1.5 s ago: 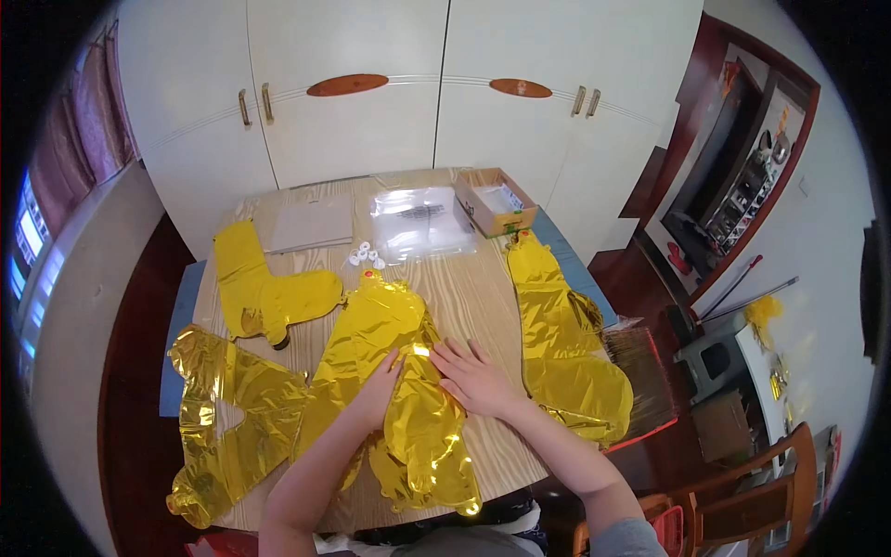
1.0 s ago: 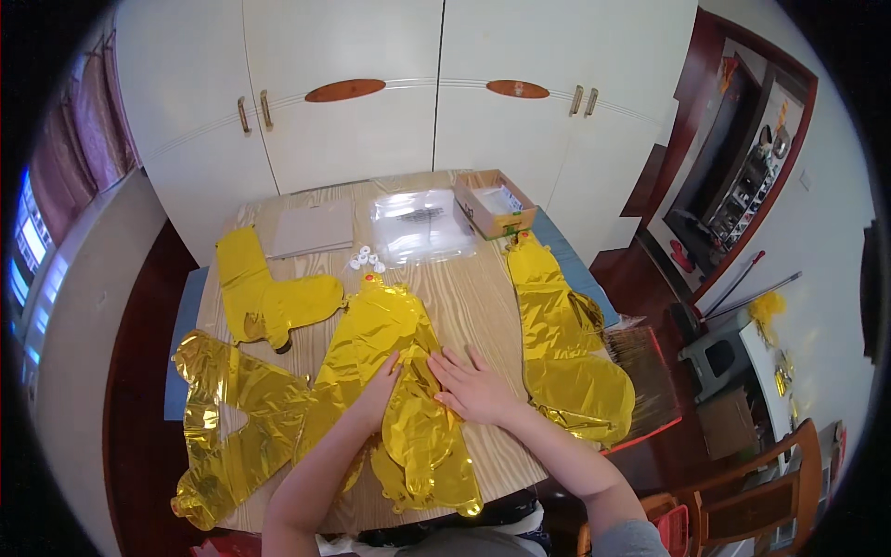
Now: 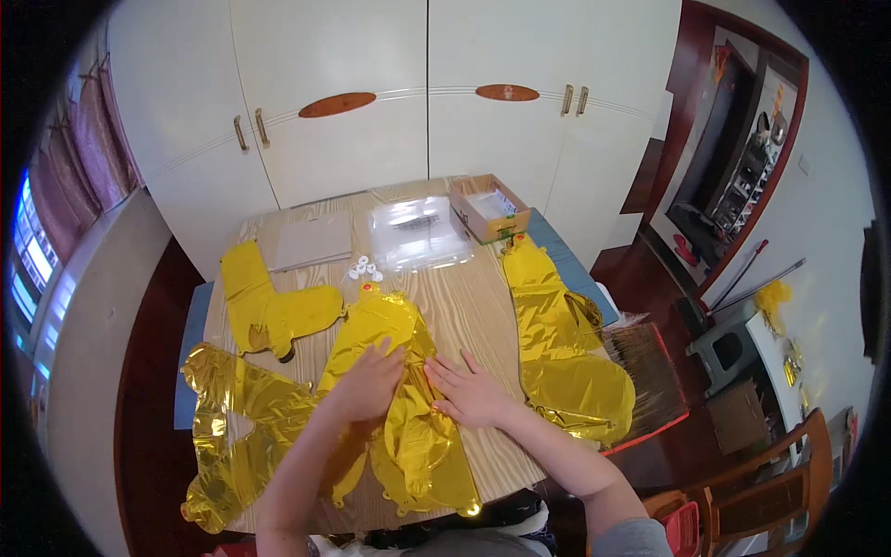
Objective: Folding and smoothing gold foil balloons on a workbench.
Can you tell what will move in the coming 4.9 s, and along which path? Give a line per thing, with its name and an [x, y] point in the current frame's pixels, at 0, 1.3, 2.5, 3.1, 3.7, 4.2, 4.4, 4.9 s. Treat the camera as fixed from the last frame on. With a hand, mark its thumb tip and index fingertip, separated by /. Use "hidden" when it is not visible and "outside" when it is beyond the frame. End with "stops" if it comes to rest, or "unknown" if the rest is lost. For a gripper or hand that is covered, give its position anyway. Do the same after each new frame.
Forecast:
left hand: [390, 391]/[400, 360] [431, 378]/[430, 347] [443, 383]/[422, 321] [436, 343]/[415, 296] unknown
right hand: [437, 404]/[431, 367] [447, 393]/[438, 367] [472, 421]/[452, 407] [478, 431]/[456, 418] [479, 436]/[458, 422] [473, 406]/[458, 391] [441, 377]/[437, 352] [435, 379]/[437, 350]

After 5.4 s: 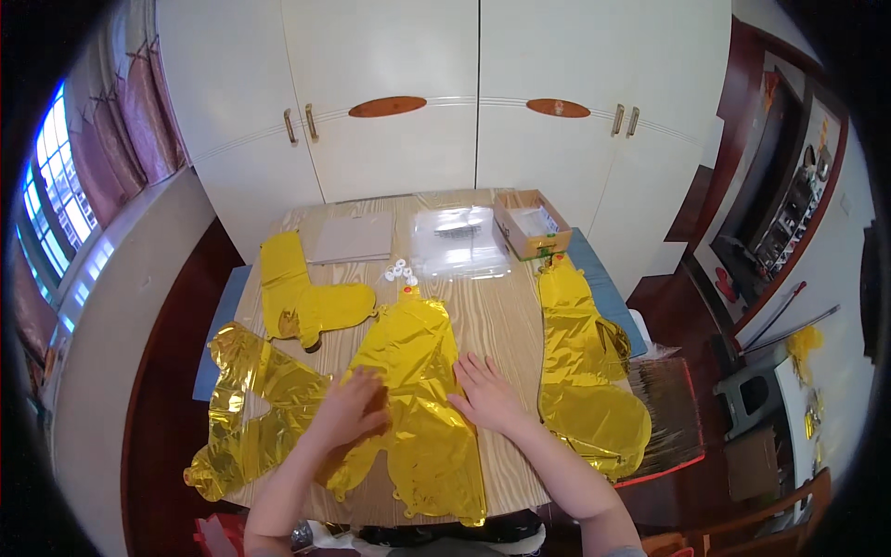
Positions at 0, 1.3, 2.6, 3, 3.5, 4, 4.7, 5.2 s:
gold foil letter F balloon: [414, 400] [413, 403] [428, 406] [440, 410] [444, 405] stops
left hand: [383, 417]/[377, 378] [344, 471]/[312, 455] [359, 462]/[340, 445] [446, 460]/[431, 435] [408, 392]/[401, 359] [419, 396]/[411, 354] [413, 386]/[403, 335] unknown
right hand: [451, 395]/[459, 361] [404, 425]/[391, 400] [414, 423]/[400, 399] [417, 398]/[422, 382] [450, 413]/[443, 405] [448, 420]/[444, 415] [452, 417]/[449, 415] [454, 412]/[451, 413]

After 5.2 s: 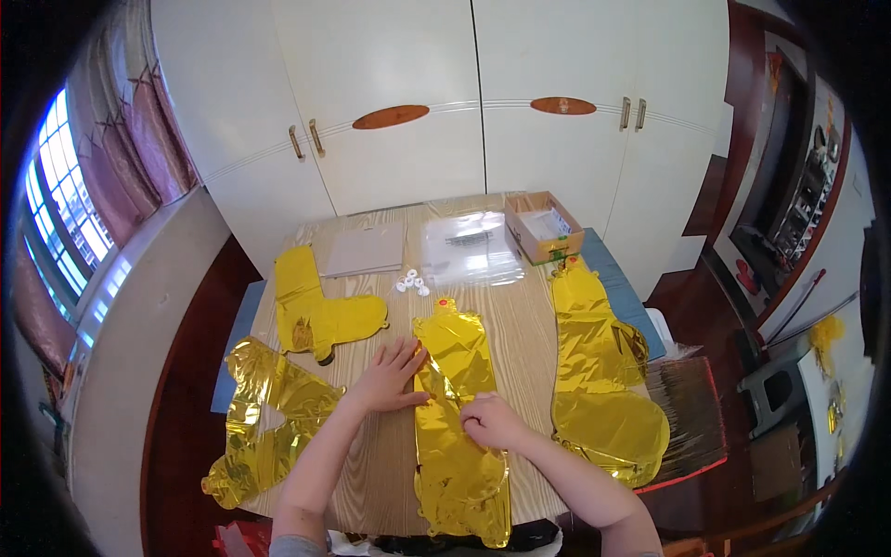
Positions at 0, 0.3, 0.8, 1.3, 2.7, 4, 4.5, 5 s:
right hand: [466, 422]/[465, 423] [467, 423]/[465, 423] [468, 422]/[461, 411] [441, 463]/[424, 440] [453, 443]/[440, 423] [452, 443]/[434, 430] stops

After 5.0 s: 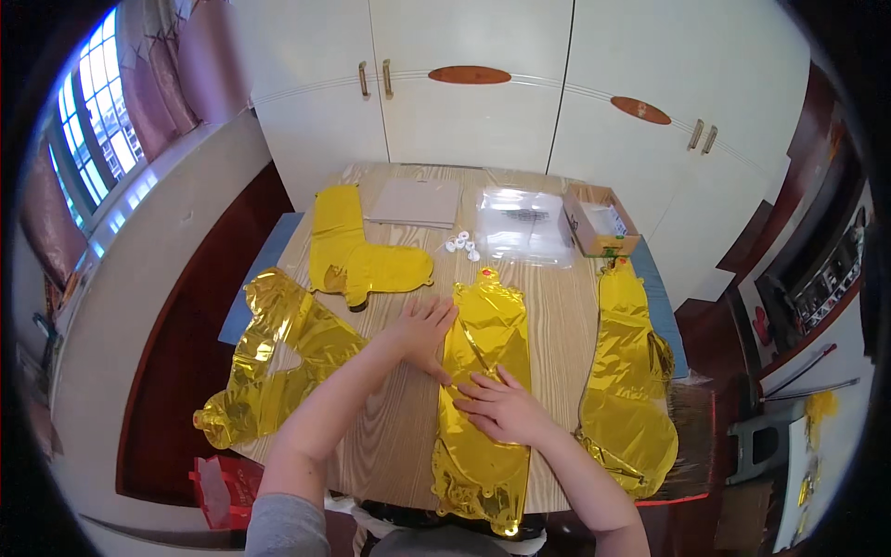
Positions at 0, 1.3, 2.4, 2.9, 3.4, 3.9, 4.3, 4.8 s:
left hand: [442, 383]/[451, 307] [464, 345]/[450, 296] [463, 341]/[447, 297] [427, 233]/[421, 225] [457, 223]/[443, 217] [454, 231]/[441, 223] [453, 229]/[440, 225] [453, 224]/[449, 223]
right hand: [473, 419]/[461, 402] [463, 451]/[444, 431] [521, 318]/[520, 302] [531, 315]/[527, 301] [526, 318]/[528, 302] stops

